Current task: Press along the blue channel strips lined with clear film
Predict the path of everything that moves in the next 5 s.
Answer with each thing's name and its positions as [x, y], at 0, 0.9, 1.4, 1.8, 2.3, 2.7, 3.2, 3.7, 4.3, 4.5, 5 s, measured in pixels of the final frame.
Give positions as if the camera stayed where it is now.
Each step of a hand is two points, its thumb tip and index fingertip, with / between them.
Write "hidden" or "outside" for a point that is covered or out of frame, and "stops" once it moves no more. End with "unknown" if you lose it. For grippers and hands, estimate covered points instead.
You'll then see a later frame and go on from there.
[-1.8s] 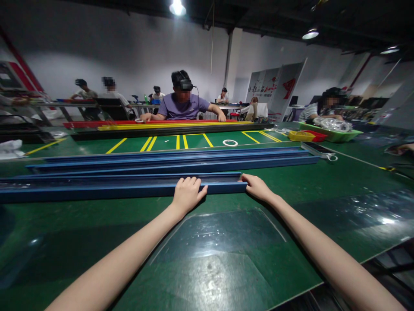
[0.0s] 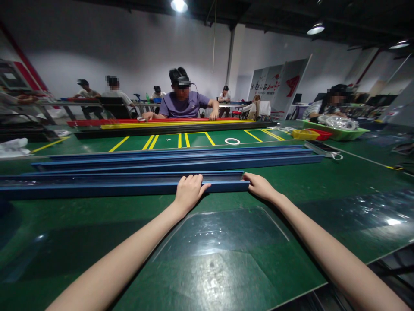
blue channel strip lined with clear film: [132, 185] [132, 185] [132, 185] [132, 185] [132, 185] [130, 184] [135, 185] [142, 185] [160, 184] stops
left hand: [210, 184]/[201, 184] [210, 185]/[200, 184] [210, 185]/[200, 184] [210, 184]/[200, 185] [210, 184]/[201, 184] [206, 185]/[202, 184] [200, 185]/[203, 184] [203, 185]/[205, 181] [207, 184]/[202, 180] stops
right hand: [247, 184]/[243, 183] [248, 184]/[243, 183] [247, 184]/[243, 183] [247, 184]/[243, 183] [246, 180]/[246, 184] [248, 171]/[250, 178] [213, 173]/[217, 181] [218, 172]/[222, 179] [243, 170]/[248, 180] [246, 171]/[250, 180] [247, 170]/[252, 180]

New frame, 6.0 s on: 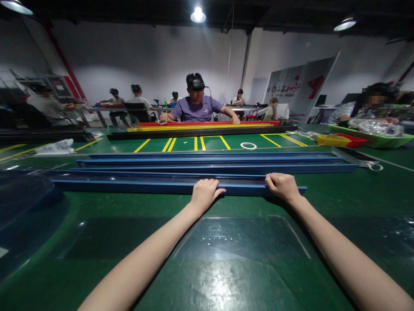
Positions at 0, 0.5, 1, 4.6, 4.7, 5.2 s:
right hand: [266, 176]/[271, 186] [265, 176]/[270, 186] [264, 177]/[268, 186] [232, 178]/[236, 185] [232, 179]/[236, 185] [239, 180]/[243, 187]

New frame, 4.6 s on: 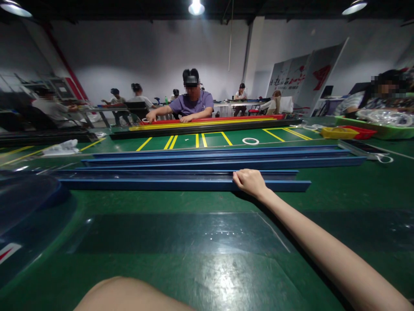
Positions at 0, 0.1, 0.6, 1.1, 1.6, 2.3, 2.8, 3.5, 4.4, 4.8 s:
blue channel strip lined with clear film: [184, 181] [184, 181] [190, 182] [195, 183] [195, 182] [200, 182] [198, 182] [198, 182] [202, 183] [209, 182]
right hand: [234, 174]/[238, 181] [234, 174]/[238, 181] [241, 175]/[245, 182] [253, 175]/[258, 183] [255, 174]/[259, 181] [262, 174]/[267, 182] [256, 171]/[263, 178] [244, 173]/[248, 180] [245, 172]/[249, 180] [255, 172]/[259, 180]

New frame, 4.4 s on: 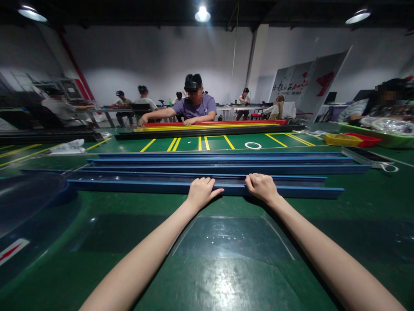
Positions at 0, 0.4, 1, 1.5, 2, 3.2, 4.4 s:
blue channel strip lined with clear film: [204, 186] [211, 185] [215, 186] [214, 186] [214, 186] [221, 186] [224, 187]
right hand: [247, 177]/[251, 184] [257, 177]/[261, 185] [263, 178]/[267, 186] [258, 177]/[263, 184] [242, 178]/[246, 185] [256, 176]/[259, 184] [265, 176]/[268, 185]

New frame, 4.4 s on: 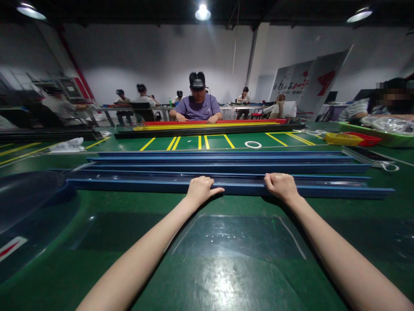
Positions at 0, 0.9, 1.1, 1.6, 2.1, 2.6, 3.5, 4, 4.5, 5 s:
blue channel strip lined with clear film: [224, 186] [225, 185] [226, 185] [226, 185] [226, 185] [227, 186] [235, 187] stops
left hand: [224, 190]/[210, 190] [224, 190]/[209, 189] [224, 189]/[210, 188] [224, 190]/[213, 185] [223, 189]/[214, 185] [219, 188]/[217, 185] [223, 190]/[214, 187] [223, 190]/[210, 191] stops
right hand: [265, 175]/[269, 184] [265, 175]/[268, 183] [264, 176]/[268, 184] [262, 176]/[267, 185] [238, 176]/[241, 183] [235, 177]/[240, 183] [261, 177]/[265, 187] stops

